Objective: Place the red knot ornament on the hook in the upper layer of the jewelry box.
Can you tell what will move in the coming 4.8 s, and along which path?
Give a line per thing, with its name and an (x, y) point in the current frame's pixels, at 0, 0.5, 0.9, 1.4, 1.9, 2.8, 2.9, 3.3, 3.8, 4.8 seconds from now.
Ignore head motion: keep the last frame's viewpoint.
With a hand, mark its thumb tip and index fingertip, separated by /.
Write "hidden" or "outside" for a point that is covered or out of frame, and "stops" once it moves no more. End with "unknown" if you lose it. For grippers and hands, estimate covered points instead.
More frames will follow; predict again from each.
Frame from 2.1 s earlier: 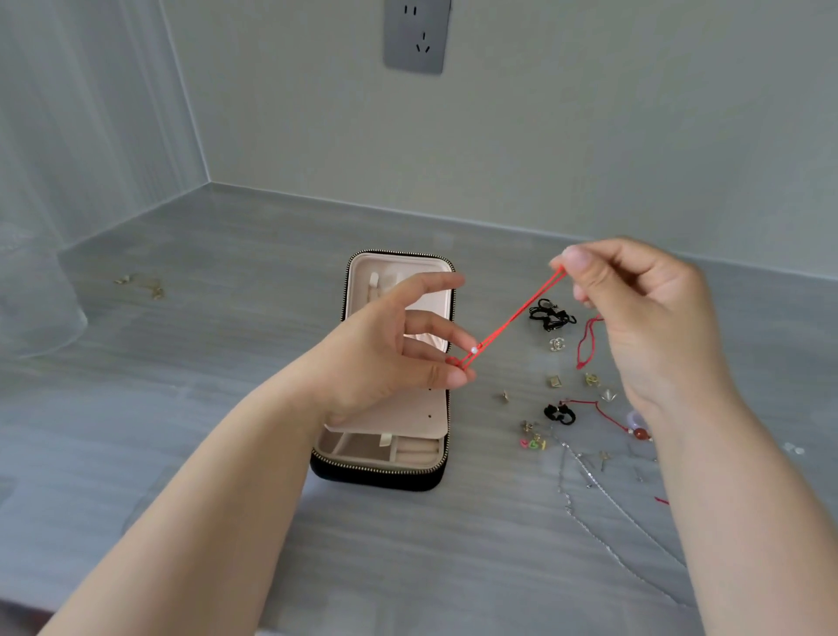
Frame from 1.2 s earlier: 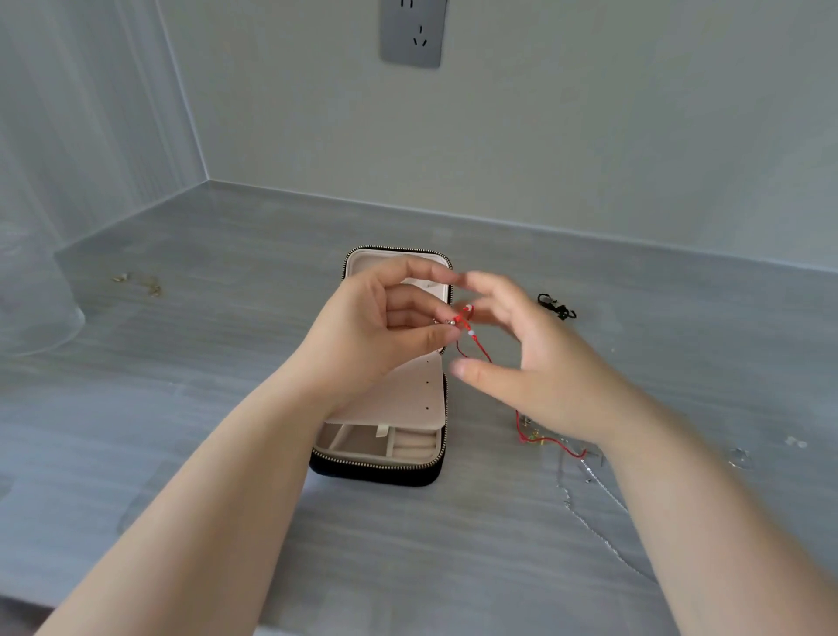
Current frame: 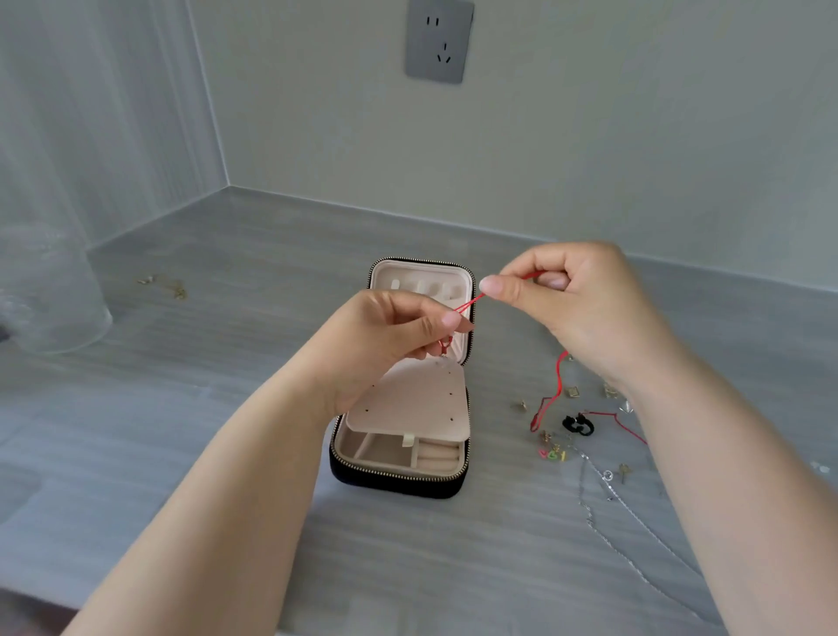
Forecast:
red cord ornament with pendant: (471, 303) (423, 303) (415, 308) (414, 283) (427, 284) (473, 329) (465, 336) (437, 289) (434, 305) (434, 316)
left hand: (465, 320)/(472, 331) (378, 254)/(348, 224) (429, 297)/(401, 264) (429, 293)/(409, 280) (426, 292)/(406, 281) (413, 287)/(394, 273) (412, 287)/(394, 274) (416, 288)/(377, 243) (419, 280)/(420, 242) (440, 321)/(430, 307)
right hand: (477, 276)/(491, 297) (408, 280)/(410, 278) (411, 279)/(407, 280) (415, 271)/(422, 270) (445, 282)/(452, 294) (577, 428)/(573, 412) (591, 399)/(577, 378) (456, 276)/(485, 283) (440, 277)/(435, 275) (441, 312)/(418, 301)

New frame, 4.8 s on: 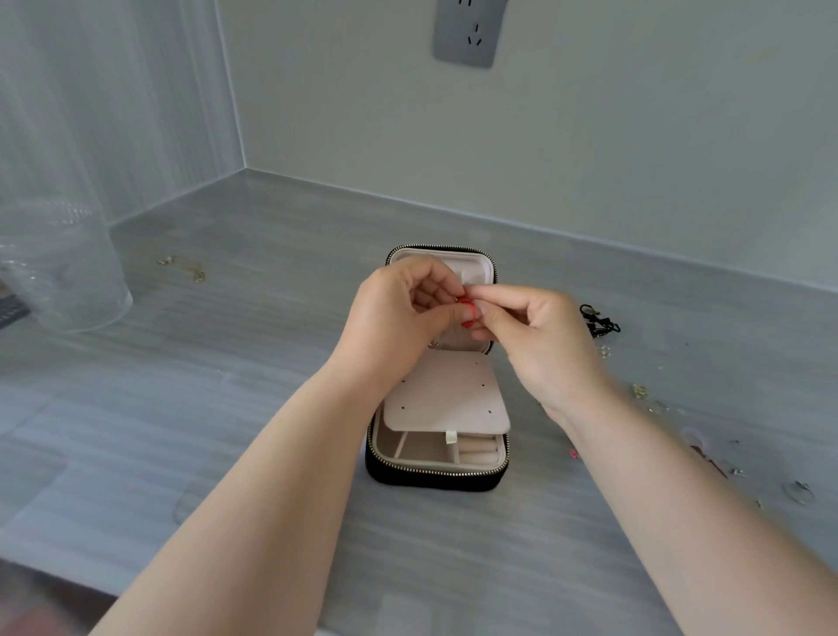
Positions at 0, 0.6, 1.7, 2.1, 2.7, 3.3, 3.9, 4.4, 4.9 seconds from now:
left hand: (473, 314)/(465, 299) (463, 303)/(471, 296) (442, 317)/(436, 316) (453, 315)/(450, 322) (451, 319)/(446, 321) (454, 321)/(450, 324) (474, 335)/(440, 226) (439, 316)/(432, 216) (450, 318)/(404, 217)
right hand: (473, 304)/(454, 292) (457, 315)/(456, 274) (469, 303)/(471, 300) (463, 307)/(456, 311) (491, 319)/(487, 294) (473, 329)/(460, 327) (470, 326)/(455, 315) (490, 329)/(471, 297) (575, 328)/(569, 309)

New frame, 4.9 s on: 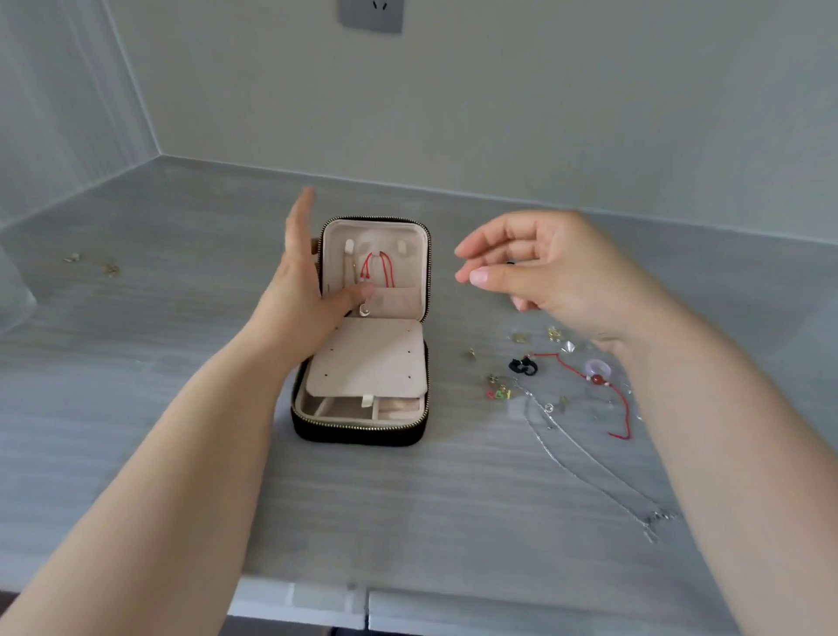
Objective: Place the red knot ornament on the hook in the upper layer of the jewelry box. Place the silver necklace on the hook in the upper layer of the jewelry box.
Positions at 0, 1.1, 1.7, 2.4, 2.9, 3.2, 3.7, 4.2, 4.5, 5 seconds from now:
silver chain necklace: (583, 466) (630, 508) (564, 363) (535, 286) (531, 220) (536, 246) (543, 269) (508, 265) (511, 279) (526, 259)
left hand: (369, 285)/(310, 189) (552, 402)/(540, 412) (575, 410)/(576, 400) (524, 333)/(561, 336) (494, 208)/(559, 255) (515, 316)/(564, 290) (531, 324)/(555, 311) (504, 291)/(510, 271) (502, 293)/(499, 259) (488, 282)/(499, 267)
right hand: (471, 278)/(460, 260) (547, 458)/(560, 467) (542, 323)/(554, 320) (531, 232)/(517, 178) (545, 150)/(536, 107) (533, 227)/(536, 157) (536, 225)/(549, 186) (505, 254)/(466, 252) (494, 263)/(480, 288) (543, 220)/(545, 266)

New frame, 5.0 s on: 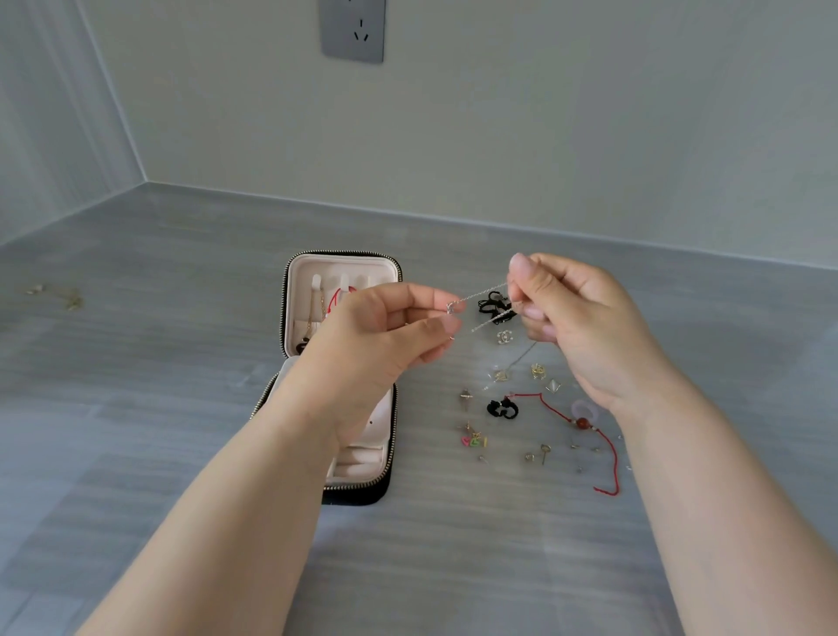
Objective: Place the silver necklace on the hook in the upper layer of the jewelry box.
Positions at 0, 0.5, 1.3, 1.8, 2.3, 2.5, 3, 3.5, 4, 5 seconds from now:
silver chain necklace: (487, 302) (488, 272) (459, 254) (385, 232) (382, 242) (381, 240) (382, 232) (391, 228) (363, 287) (362, 302)
left hand: (454, 322)/(465, 306) (378, 267)/(390, 268) (390, 332)/(398, 307) (396, 277)/(424, 274) (372, 271)/(368, 272) (375, 276)/(374, 272) (366, 295)/(356, 295) (370, 304)/(369, 312) (371, 278)/(324, 194) (354, 275)/(358, 251)
right hand: (511, 256)/(515, 305) (586, 238)/(583, 278) (484, 192)/(490, 197) (380, 187)/(379, 182) (384, 217)/(389, 218) (378, 211)/(386, 213) (393, 182)/(402, 189) (402, 171)/(410, 186) (367, 232)/(365, 230) (389, 263)/(365, 265)

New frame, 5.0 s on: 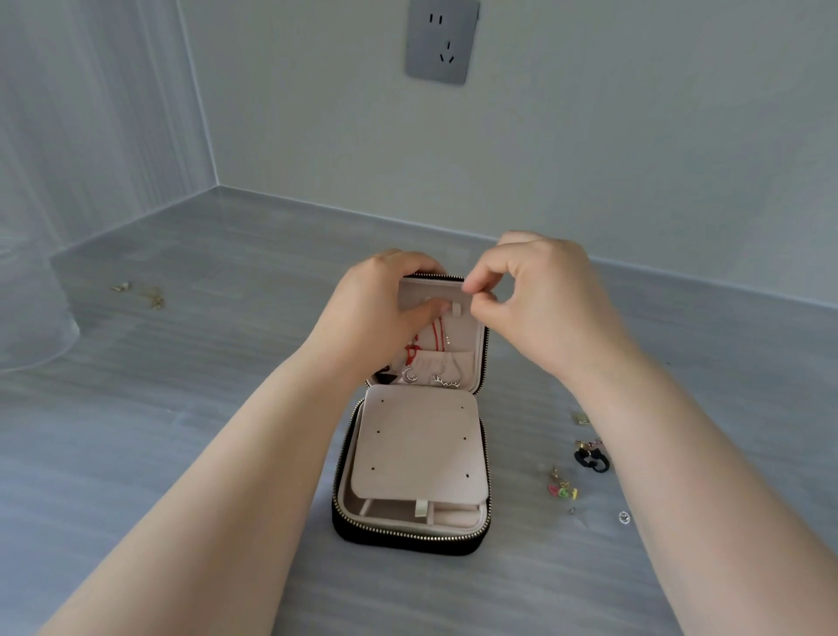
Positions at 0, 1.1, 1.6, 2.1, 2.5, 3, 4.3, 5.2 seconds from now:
silver chain necklace: (450, 330) (450, 339) (458, 339) (459, 344) (458, 335) (460, 348) stops
left hand: (443, 302)/(448, 277) (453, 284)/(443, 279) (422, 322)/(450, 300) (453, 364)/(449, 349) (460, 373)/(449, 363) (459, 372)/(451, 367) (468, 405)/(454, 349) (441, 300)/(413, 224)
right hand: (484, 293)/(461, 293) (490, 324)/(470, 325) (485, 372)/(463, 377) (482, 354)/(465, 355) (470, 313)/(456, 320) (472, 338)/(439, 333) (483, 339)/(472, 335) (471, 461)/(460, 400)

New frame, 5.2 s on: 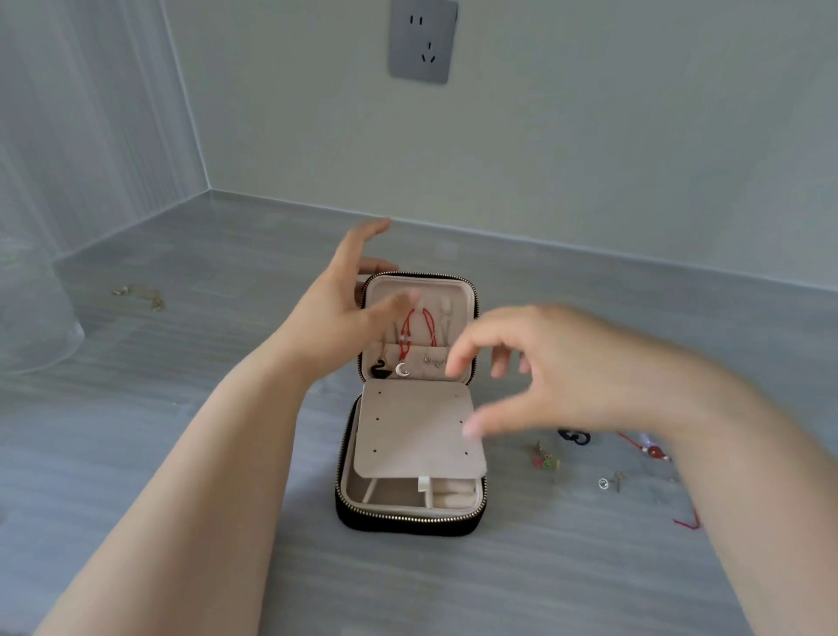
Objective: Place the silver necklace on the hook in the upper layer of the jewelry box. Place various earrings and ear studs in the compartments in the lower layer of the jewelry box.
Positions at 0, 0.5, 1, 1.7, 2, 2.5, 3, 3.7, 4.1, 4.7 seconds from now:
black jewelry box with pink lining: (414, 404) (414, 404) (420, 406) (428, 403) (428, 406) (430, 406) (434, 408) (434, 412) (451, 416) (443, 411)
small gold earring: (606, 396) (606, 396) (606, 396) (606, 396) (606, 396) (606, 396) (606, 396) (589, 392) (573, 361) (475, 381)
left hand: (427, 289)/(398, 219) (390, 422)/(374, 256) (379, 516)/(427, 360) (389, 341)/(371, 345) (386, 341)/(365, 347) (389, 345)/(380, 324) (444, 357)/(405, 261) (471, 387)/(399, 273) (485, 402)/(460, 291) (488, 405)/(488, 382)
right hand: (457, 433)/(446, 379) (460, 509)/(443, 418) (467, 516)/(448, 430) (470, 497)/(522, 447) (460, 525)/(498, 473) (416, 447)/(411, 454) (619, 341)/(610, 338) (577, 395)/(579, 385) (567, 366)/(569, 356) (470, 393)/(474, 382)

